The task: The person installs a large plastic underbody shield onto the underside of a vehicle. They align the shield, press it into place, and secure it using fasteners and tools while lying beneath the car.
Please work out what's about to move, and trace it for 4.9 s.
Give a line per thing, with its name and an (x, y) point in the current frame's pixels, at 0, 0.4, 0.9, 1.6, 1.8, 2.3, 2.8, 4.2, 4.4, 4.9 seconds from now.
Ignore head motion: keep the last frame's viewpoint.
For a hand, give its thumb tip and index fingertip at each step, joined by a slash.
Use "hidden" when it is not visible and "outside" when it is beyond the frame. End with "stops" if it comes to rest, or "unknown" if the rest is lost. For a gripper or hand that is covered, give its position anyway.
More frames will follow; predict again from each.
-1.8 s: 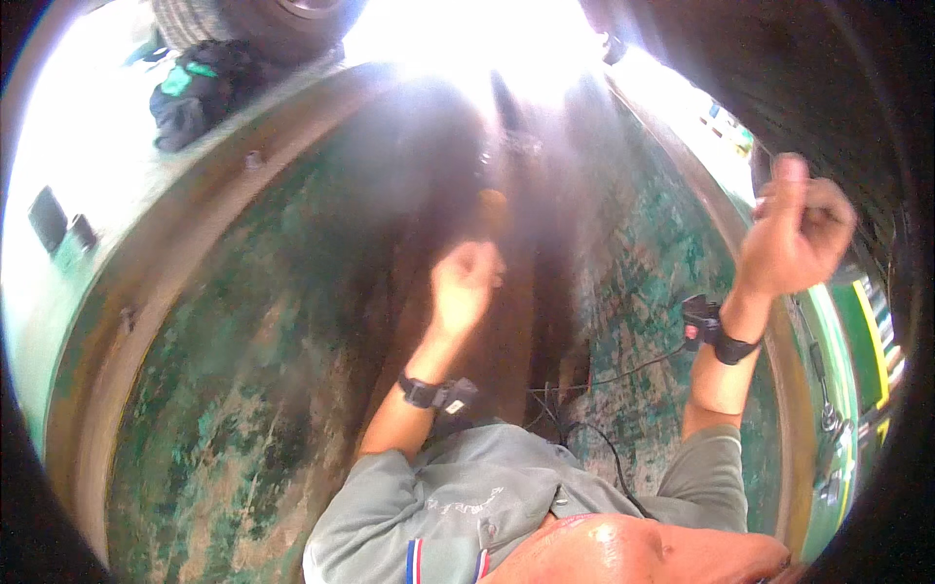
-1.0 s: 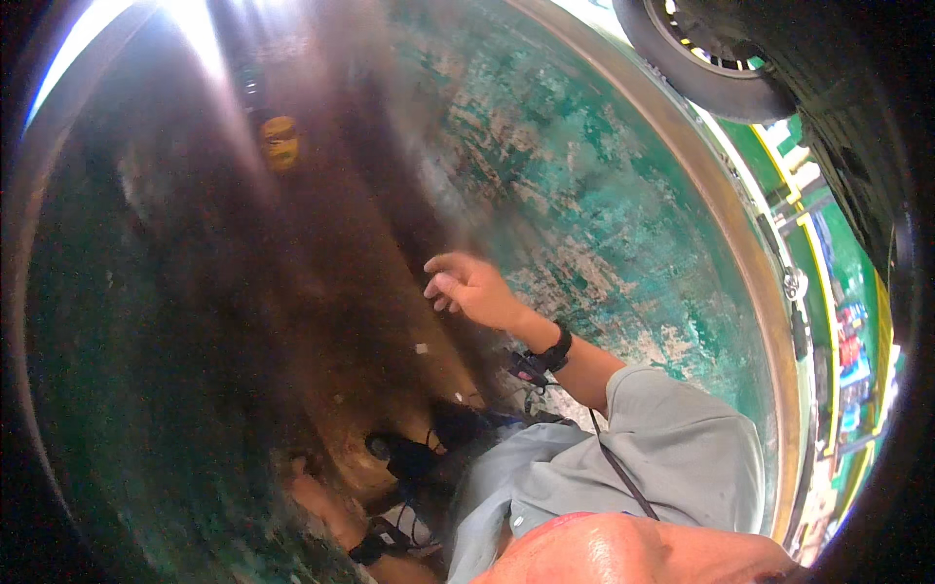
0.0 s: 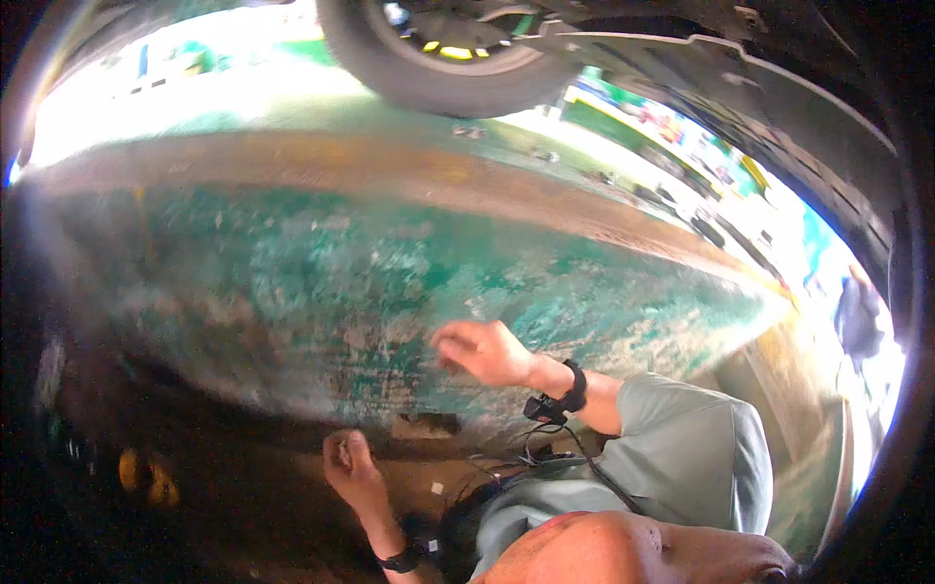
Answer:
large dark plastic underbody shield: (745, 105) (745, 105) (871, 243) (746, 119) (699, 92) (814, 171) (830, 186) hidden hidden hidden
left hand: (351, 435)/(357, 442) (413, 373)/(412, 380) (679, 65)/(691, 136) (699, 44)/(744, 106) (673, 36)/(740, 95) (712, 38)/(789, 102) (741, 61)/(769, 89) outside/(796, 46) outside/(775, 26) (801, 139)/(784, 71)
right hand: (445, 344)/(438, 344) (692, 200)/(658, 216) unknown

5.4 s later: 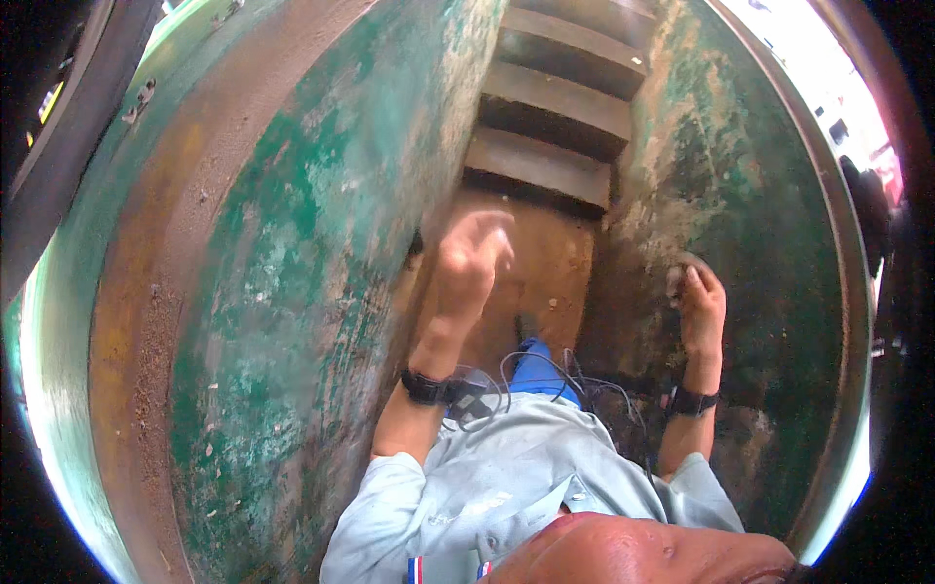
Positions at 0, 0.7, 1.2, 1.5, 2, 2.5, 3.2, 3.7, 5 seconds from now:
left hand: (501, 232)/(509, 221) (398, 344)/(397, 327) (395, 368)/(393, 350) (382, 406)/(376, 389) (377, 418)/(366, 400) (400, 313)/(436, 316) (584, 324)/(600, 342) (656, 323)/(663, 328) unknown
right hand: (692, 266)/(682, 260) (543, 185)/(529, 184) (403, 170)/(408, 166) (152, 89)/(176, 68) (131, 124)/(149, 93) (423, 365)/(419, 347) (583, 374)/(586, 353) (675, 335)/(675, 326) unknown

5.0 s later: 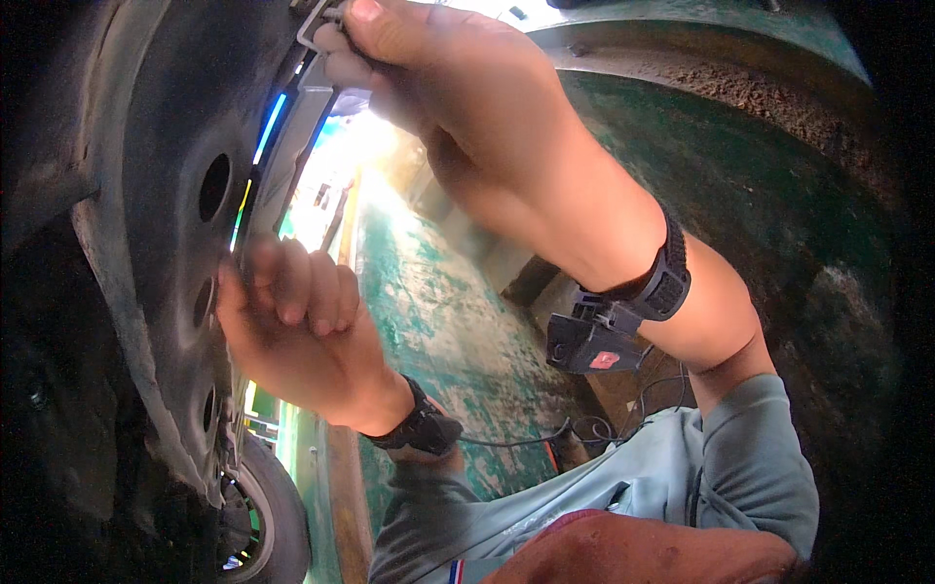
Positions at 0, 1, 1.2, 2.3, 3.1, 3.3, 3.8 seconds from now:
large dark plastic underbody shield: (288, 158) (287, 158) (290, 155) (287, 149) (282, 156) (283, 144) (283, 138)
left hand: (218, 266)/(262, 279) (220, 257)/(278, 259) (220, 260)/(277, 240) (214, 266)/(279, 220) (220, 255)/(279, 213) (220, 249)/(276, 208) (219, 248)/(266, 218)
right hand: outside/(346, 20) (347, 6)/(340, 22) (341, 7)/(331, 32) outside/(338, 70) (334, 12)/(345, 53) (337, 20)/(359, 55) (354, 9)/(328, 32)

